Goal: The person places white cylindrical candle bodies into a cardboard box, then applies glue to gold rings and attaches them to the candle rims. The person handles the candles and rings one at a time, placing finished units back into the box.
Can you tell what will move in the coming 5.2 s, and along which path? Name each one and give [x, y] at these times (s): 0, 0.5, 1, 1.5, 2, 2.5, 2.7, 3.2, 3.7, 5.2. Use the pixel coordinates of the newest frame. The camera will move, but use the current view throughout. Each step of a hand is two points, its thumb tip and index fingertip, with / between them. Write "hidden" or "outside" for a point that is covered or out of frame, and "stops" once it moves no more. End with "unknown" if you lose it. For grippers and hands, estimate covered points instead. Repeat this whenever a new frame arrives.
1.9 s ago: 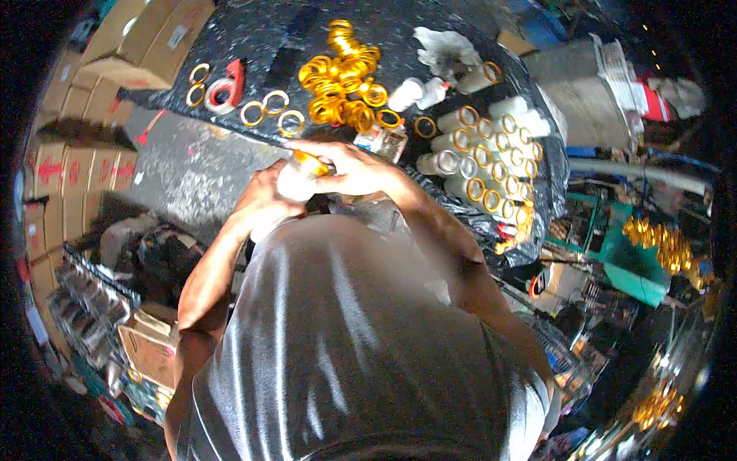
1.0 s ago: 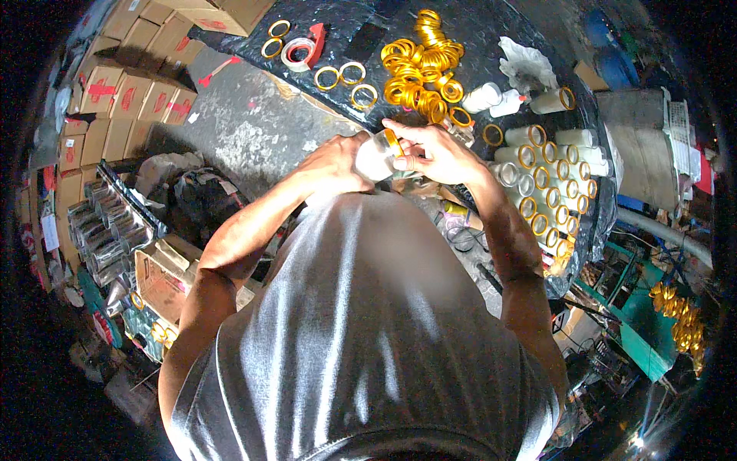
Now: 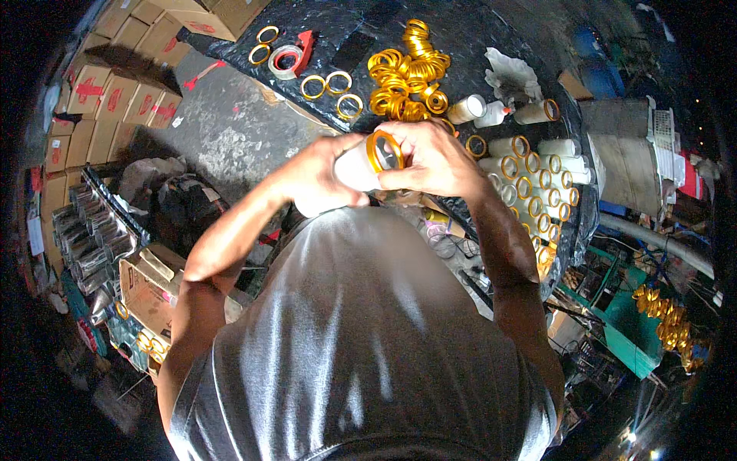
white glass candle: [359, 167] [360, 170] [353, 175] [353, 179] [346, 156] [373, 137] [330, 153] [282, 156] [194, 137] outside
gold ring: [385, 153] [386, 163] [376, 169] [359, 132] [342, 95] [354, 67] [306, 97] [266, 106] [179, 100] hidden
left hand: [358, 205]/[372, 145] [370, 203]/[366, 135] [365, 204]/[359, 155] [364, 204]/[363, 151] [370, 129]/[344, 104] [364, 149]/[349, 105] [328, 154]/[326, 133] [255, 132]/[286, 130] [176, 125]/[200, 119] outside
right hand: [386, 181]/[377, 145] [390, 61]/[360, 81] [359, 85]/[333, 90] [346, 161]/[351, 102] [393, 119]/[367, 110] [396, 138]/[347, 152] [351, 151]/[337, 163] [290, 177]/[280, 156] [196, 145]/[193, 136] outside

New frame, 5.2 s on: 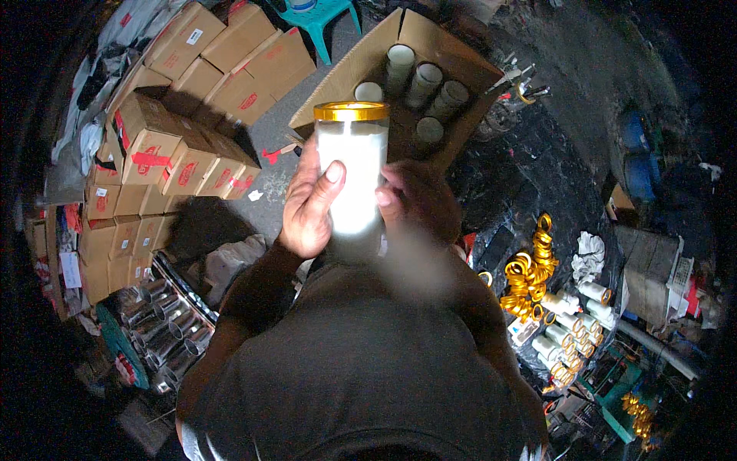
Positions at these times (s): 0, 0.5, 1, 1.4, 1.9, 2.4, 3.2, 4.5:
white glass candle: [354, 179] [267, 154] [286, 86] [431, 81] [410, 111] [402, 144] [392, 188] hidden
gold ring: [351, 112] [258, 100] [226, 43] [386, 64] [377, 108] hidden hidden hidden
white glass candle: [592, 292] [592, 292] [592, 292] [592, 292] [592, 292] [592, 292] [592, 292] [616, 302]
gold ring: [606, 296] [606, 296] [606, 296] [606, 296] [606, 296] [606, 296] [606, 296] [621, 314]
left hand: [336, 169]/[340, 127] [250, 152]/[254, 119] [233, 108]/[262, 82] [316, 106]/[308, 78] [323, 114]/[323, 106] [324, 114]/[325, 107] [307, 130]/[310, 117] [509, 309]/[520, 288]
right hand: [372, 186]/[381, 169] [274, 167]/[272, 151] [329, 137]/[366, 85] [444, 107]/[469, 72] [429, 133]/[433, 99] [388, 193]/[389, 181] [476, 295]/[473, 305] [611, 320]/[629, 305]

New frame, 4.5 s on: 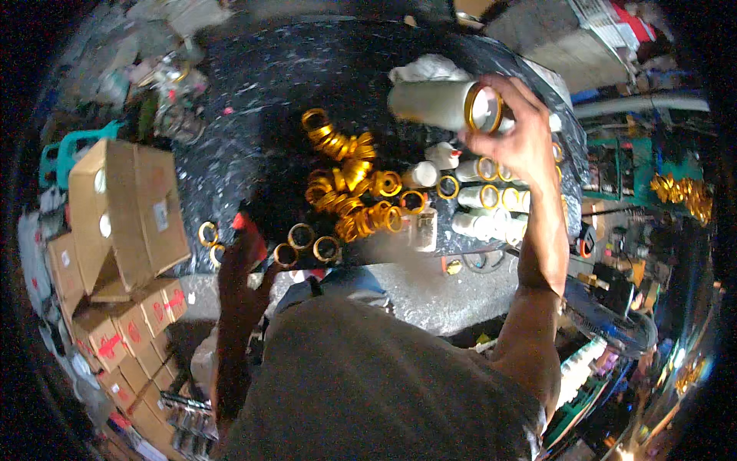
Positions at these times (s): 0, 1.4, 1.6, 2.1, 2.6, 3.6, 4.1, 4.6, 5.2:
white glass candle: [440, 105] [219, 219] [236, 204] [235, 189] [238, 194] [238, 194] [238, 194] [256, 182] [244, 192]
gold ring: [485, 109] [340, 253] [387, 256] [419, 263] [390, 242] [361, 206] stops
gold ring: [327, 248] [327, 248] [327, 248] [327, 248] [327, 248] [320, 240] [280, 267] [243, 189] [239, 193]
left hand: [274, 268]/[254, 242] [242, 221]/[201, 205] [256, 205]/[219, 189] [252, 184]/[220, 176] [266, 244]/[242, 235] [333, 250]/[330, 234] [281, 268]/[279, 236] [270, 197]/[244, 176] [264, 202]/[238, 182]
right hand: [475, 135]/[483, 85] [363, 241]/[322, 233] [411, 244]/[378, 228] [444, 257]/[416, 235] [379, 256]/[394, 225] [388, 276]/[389, 256] [289, 275]/[277, 231] [247, 200]/[234, 175] [255, 202]/[238, 169]

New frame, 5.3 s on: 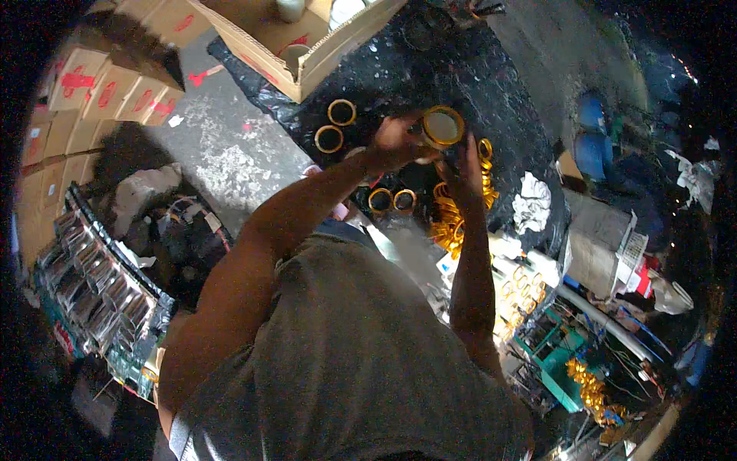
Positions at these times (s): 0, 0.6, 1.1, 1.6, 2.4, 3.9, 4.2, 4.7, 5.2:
white glass candle: [433, 131] outside [280, 18] [273, 34] stops
gold ring: [442, 126] outside hidden hidden hidden hidden hidden hidden hidden
white glass candle: [543, 260] [543, 260] [543, 260] [543, 260] [543, 260] [285, 213] [303, 204] [318, 193] [332, 191]
gold ring: [404, 201] [404, 201] [404, 201] [404, 201] [404, 201] [398, 192] [403, 204] [368, 241] [351, 245]
left hand: [435, 156]/[435, 122] [288, 106]/[265, 67] [214, 114]/[204, 96] [219, 115]/[211, 98] [231, 212]/[225, 197] [312, 250]/[296, 208] [324, 252]/[310, 209] [329, 275]/[320, 233] [333, 284]/[316, 254]
right hand: [434, 158]/[454, 131] [454, 18]/outside [290, 26]/[287, 9] [306, 10]/outside [541, 267]/[546, 276] [388, 204]/[412, 186] [391, 221]/[411, 192] [377, 270]/[358, 218] [366, 259]/[334, 227]

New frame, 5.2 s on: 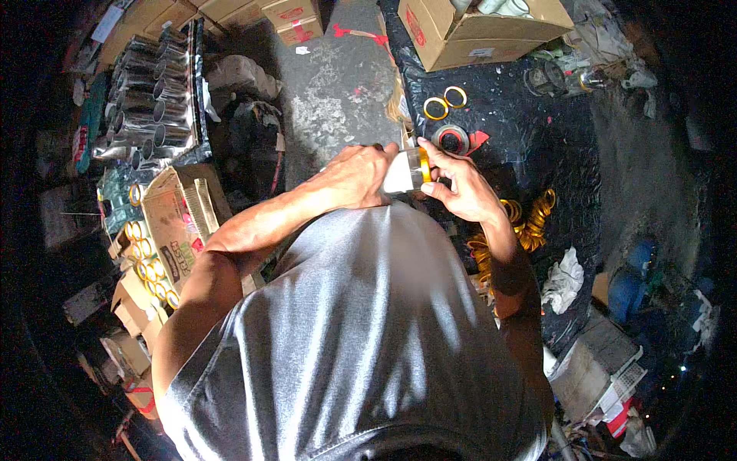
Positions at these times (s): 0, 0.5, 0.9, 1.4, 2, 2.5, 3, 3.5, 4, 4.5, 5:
white glass candle: [402, 172] [392, 167] [394, 162] [408, 95] [370, 60] [371, 47] [426, 47] [415, 53] [435, 73] [526, 10] outside
gold ring: [424, 166] [426, 155] [428, 143] [432, 79] [390, 37] [383, 9] [418, 1] [397, 8] [419, 33] outside hidden
left hand: [383, 195]/[387, 159] [386, 191]/[399, 142] [399, 186]/[418, 132] [411, 96]/[417, 51] [370, 57]/[378, 26] [382, 42]/[392, 13] outside [384, 1]/outside outside [422, 2]/outside [399, 2]/outside
right hand: [428, 187]/[421, 138] [399, 137]/[390, 99] [434, 158]/[435, 83] [594, 92]/[514, 39] [438, 9]/outside [410, 57]/[449, 50] [421, 75]/[424, 75] [421, 86]/[421, 82] [453, 97]/[453, 89] [541, 25]/[550, 22] outside

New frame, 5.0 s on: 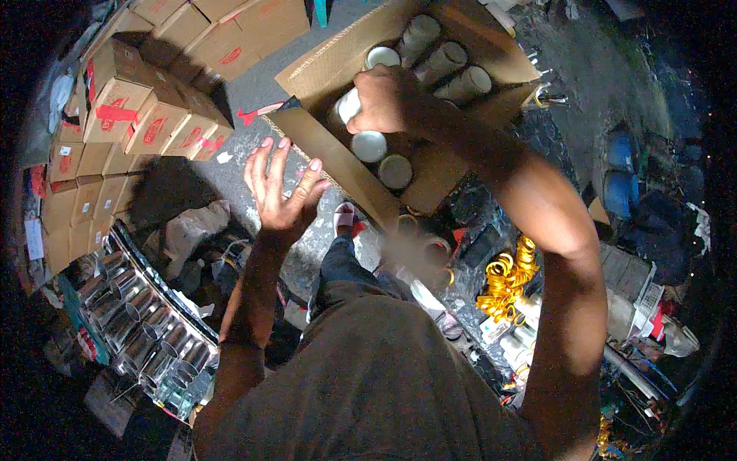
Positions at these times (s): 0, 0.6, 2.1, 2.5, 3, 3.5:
white glass candle: hidden hidden [570, 328] [554, 329] [381, 350] [400, 343]
left hand: [323, 182]/[320, 161] [338, 185]/[336, 171] [394, 342]/[389, 325] [488, 351]/[509, 335] [390, 359]/[369, 337] [402, 356]/[386, 327]
right hand: [362, 127]/[367, 97] [381, 130]/[402, 83] [582, 315]/[582, 330] [551, 349]/[576, 335] [436, 284]/[452, 257] [438, 296]/[447, 275]

